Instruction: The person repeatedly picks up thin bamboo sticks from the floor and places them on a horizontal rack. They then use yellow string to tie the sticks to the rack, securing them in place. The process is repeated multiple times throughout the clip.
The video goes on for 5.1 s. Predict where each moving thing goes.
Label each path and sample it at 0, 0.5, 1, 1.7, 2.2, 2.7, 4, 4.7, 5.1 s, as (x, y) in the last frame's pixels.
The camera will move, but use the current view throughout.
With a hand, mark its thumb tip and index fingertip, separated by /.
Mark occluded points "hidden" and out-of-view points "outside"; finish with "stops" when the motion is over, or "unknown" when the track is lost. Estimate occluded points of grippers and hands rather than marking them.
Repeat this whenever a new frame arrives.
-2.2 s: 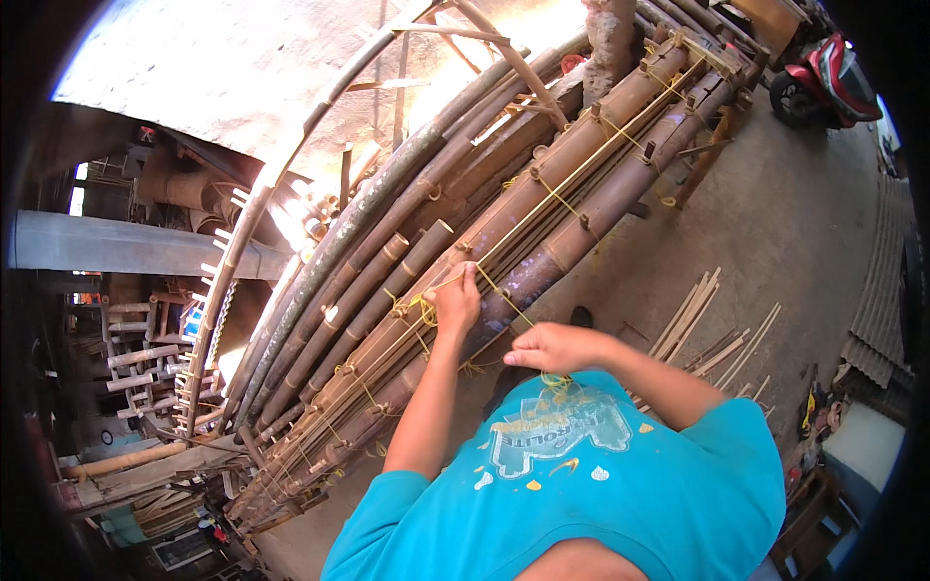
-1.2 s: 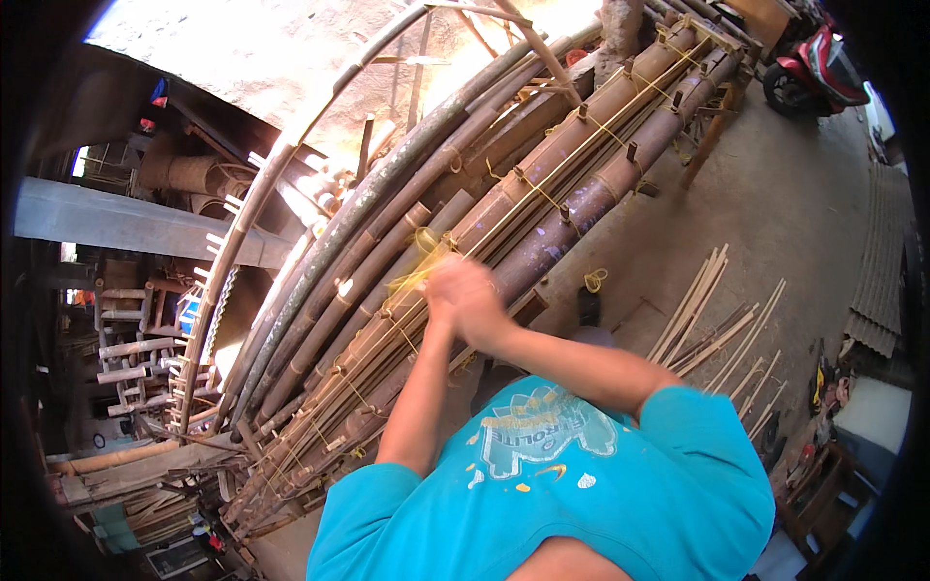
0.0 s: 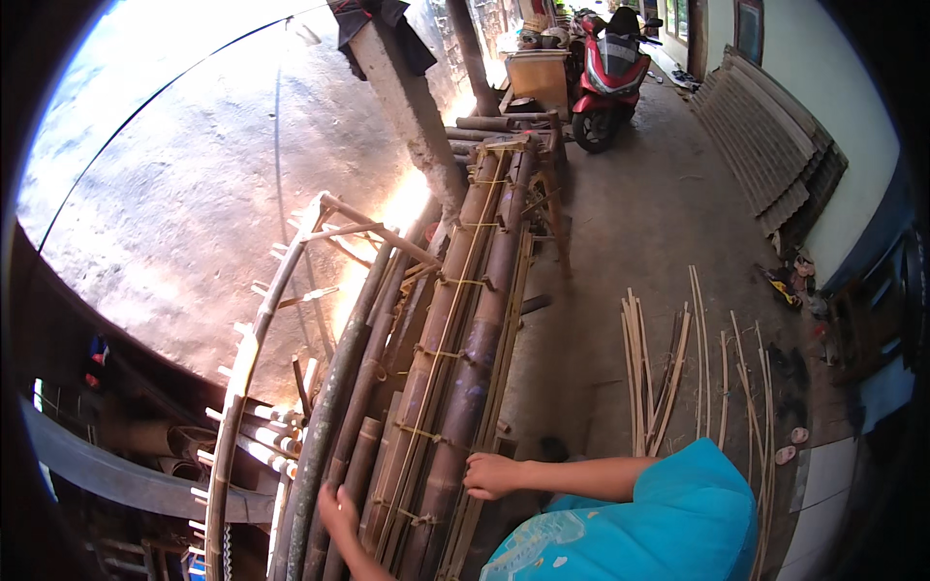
yellow string: (385, 574) (385, 574) (385, 574) (385, 574) (385, 574) outside outside stops
left hand: (341, 489)/(326, 484) outside (409, 510)/(395, 501) (376, 496)/(385, 496) (352, 528)/(340, 522) (381, 561)/(382, 553) outside stops
right hand: (473, 493)/(475, 486) (482, 552)/(479, 541) (420, 496)/(418, 503) (442, 556)/(460, 552) outside (339, 559)/(356, 549) outside outside outside

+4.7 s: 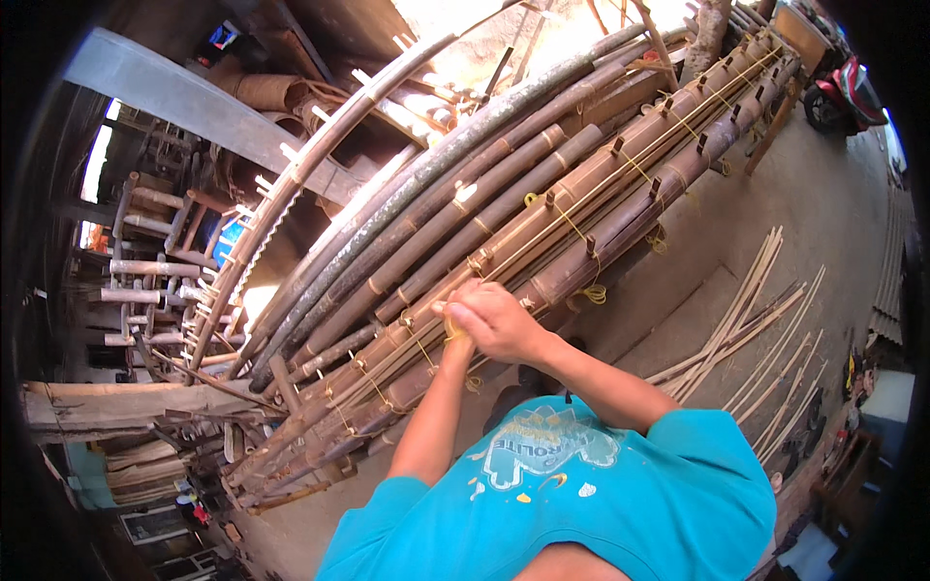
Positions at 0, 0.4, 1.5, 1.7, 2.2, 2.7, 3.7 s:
yellow string: (458, 322) (407, 280) (432, 333) (390, 328) (435, 349) (435, 329) (438, 333)
yellow string: hidden hidden (342, 405) (342, 405) (342, 405) (342, 405) (384, 371)
left hand: (487, 285)/(483, 275) (490, 276)/(482, 273) (417, 322)/(416, 315) (434, 328)/(429, 318) (418, 323)/(423, 325) (397, 265)/(401, 263) (361, 327)/(360, 317)
right hand: (455, 312)/(458, 318) (434, 251)/(456, 227) (463, 374)/(454, 377) (404, 338)/(402, 350) (420, 403)/(441, 404) (434, 405)/(446, 402) (413, 409)/(410, 407)

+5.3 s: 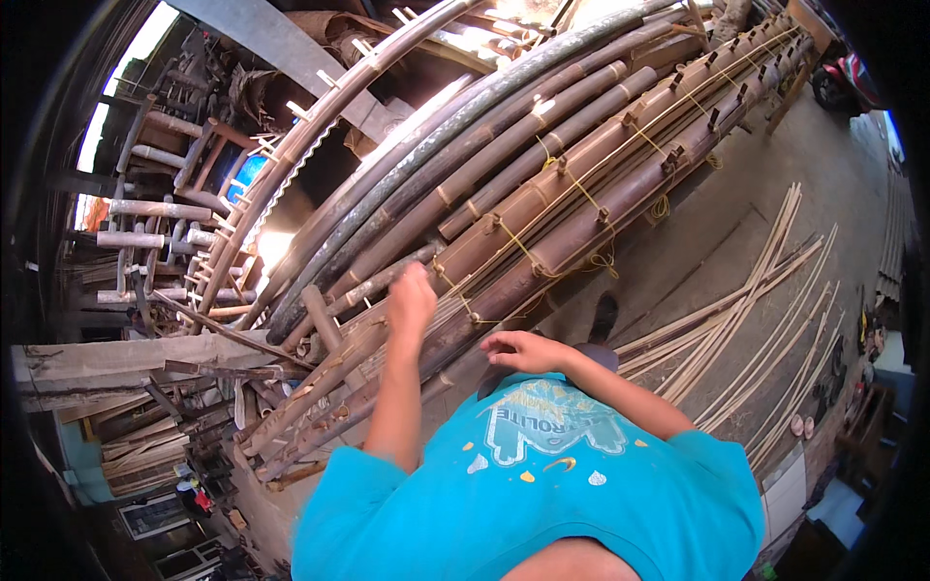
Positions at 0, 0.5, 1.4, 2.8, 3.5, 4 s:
thin bamboo strip: hidden hidden hidden (725, 298) (760, 256) (857, 122)
yellow string: (458, 296) (447, 294) (435, 283) hidden hidden hidden
left hand: (428, 269)/(428, 266) (457, 282)/(460, 278) (239, 185)/(229, 178) (732, 321)/(729, 314) (722, 322)/(717, 314) (784, 193)/(776, 182)
right hand: (504, 334)/(500, 328) (408, 259)/(428, 257) (571, 293)/(559, 302) (721, 327)/(719, 329) (759, 282)/(757, 283) (839, 136)/(836, 129)

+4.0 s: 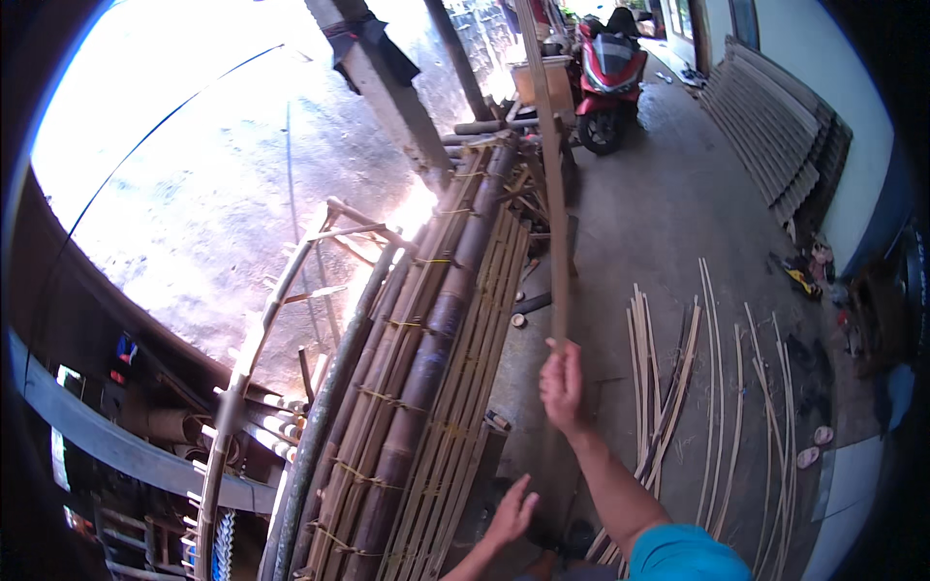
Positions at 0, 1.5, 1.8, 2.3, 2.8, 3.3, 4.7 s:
thin bamboo strip: (559, 312) (406, 350) (423, 350) (446, 374) (442, 385) stops
left hand: (534, 496)/(527, 478) (451, 206)/(441, 200) (462, 198)/(460, 199) (470, 197)/(467, 199) (474, 198)/(472, 197) (455, 174)/(459, 179) (480, 161)/(482, 167)
right hand: (556, 361)/(549, 350) (564, 245)/(561, 252) (557, 238)/(556, 246) (500, 185)/(498, 191) (450, 185)/(463, 192) (503, 197)/(515, 202) (518, 158)/(529, 164)

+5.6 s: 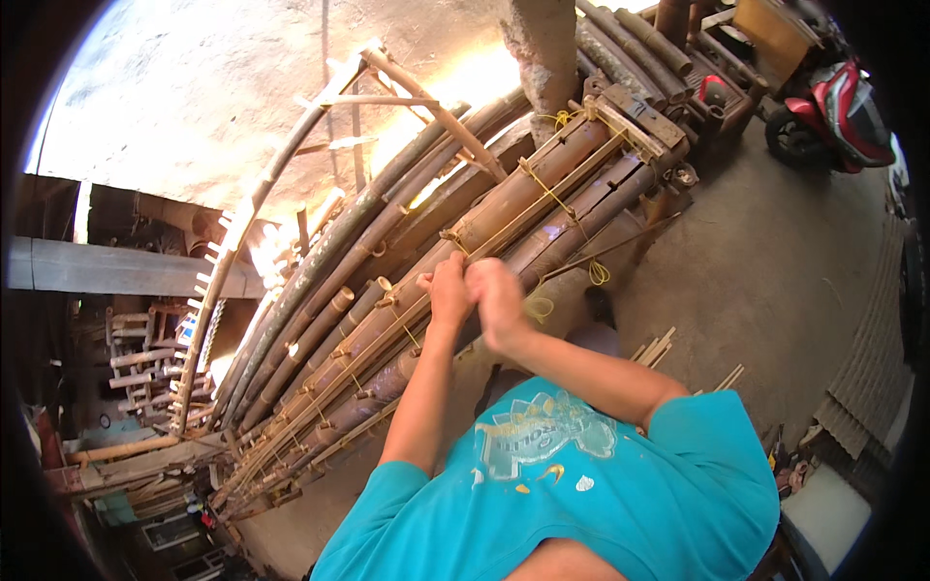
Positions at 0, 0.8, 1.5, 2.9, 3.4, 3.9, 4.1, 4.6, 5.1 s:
yellow string: (472, 264) (484, 286) (469, 270) stops
yellow string: hidden (354, 382) (354, 382) (354, 382) (331, 376) (344, 386) (347, 375) stops
yellow string: hidden hidden hidden hidden hidden hidden (310, 402) (321, 411) (280, 397)
left hand: (475, 271)/(464, 260) (465, 264)/(469, 264) (415, 227)/(407, 216) (356, 281)/(360, 279) (362, 359)/(364, 348) (331, 347)/(342, 346) (334, 305)/(341, 303) (325, 393)/(324, 385) (321, 391)/(327, 387)
right hand: (484, 266)/(472, 279) (478, 323)/(494, 332) (544, 337)/(511, 343) (389, 436)/(383, 426) (313, 338)/(337, 324) (360, 423)/(379, 423) (371, 418)/(376, 418) (372, 414)/(358, 411) (265, 385)/(284, 394)

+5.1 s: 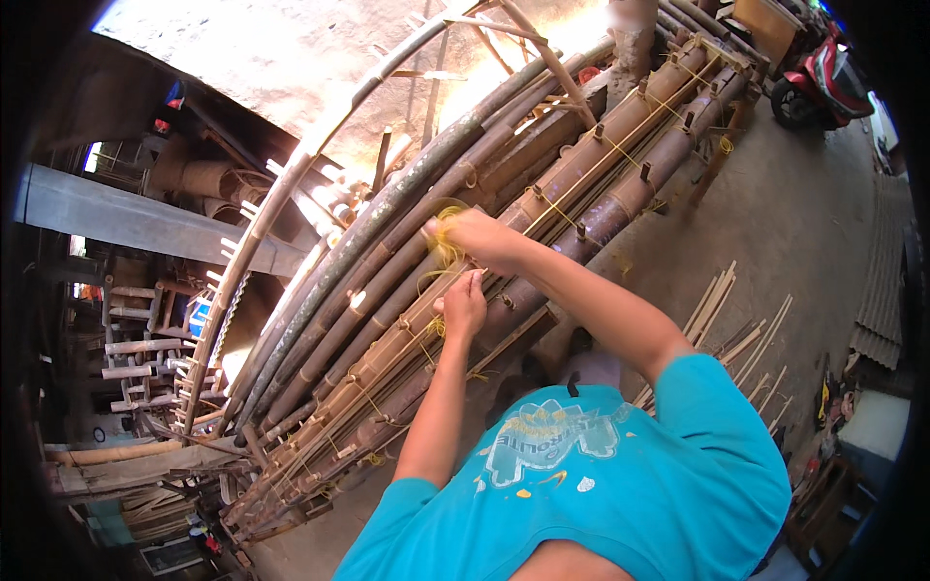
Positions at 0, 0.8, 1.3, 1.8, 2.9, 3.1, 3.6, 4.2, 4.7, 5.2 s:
yellow string: (450, 250) (497, 272) stops
yellow string: (366, 399) hidden hidden hidden (347, 390) (341, 396) (363, 396) stops
yellow string: hidden hidden hidden hidden (316, 443) (320, 441) (330, 436) (341, 430) (294, 448) (321, 432)
left hand: (477, 274)/(477, 275) (403, 287)/(400, 285) (430, 327)/(432, 317) (388, 286)/(402, 290) (376, 379)/(372, 372) (372, 380)/(372, 370) (340, 350)/(353, 348) (334, 418)/(334, 408) (331, 417)/(337, 410) (300, 372)/(306, 368)
right hand: (434, 223)/(451, 252) (461, 398)/(452, 391) (392, 298)/(412, 293) (438, 409)/(458, 414) (362, 390)/(351, 394) (328, 365)/(346, 349) (384, 447)/(401, 447) (369, 445)/(361, 448) (271, 415)/(290, 423) (353, 476)/(372, 476)

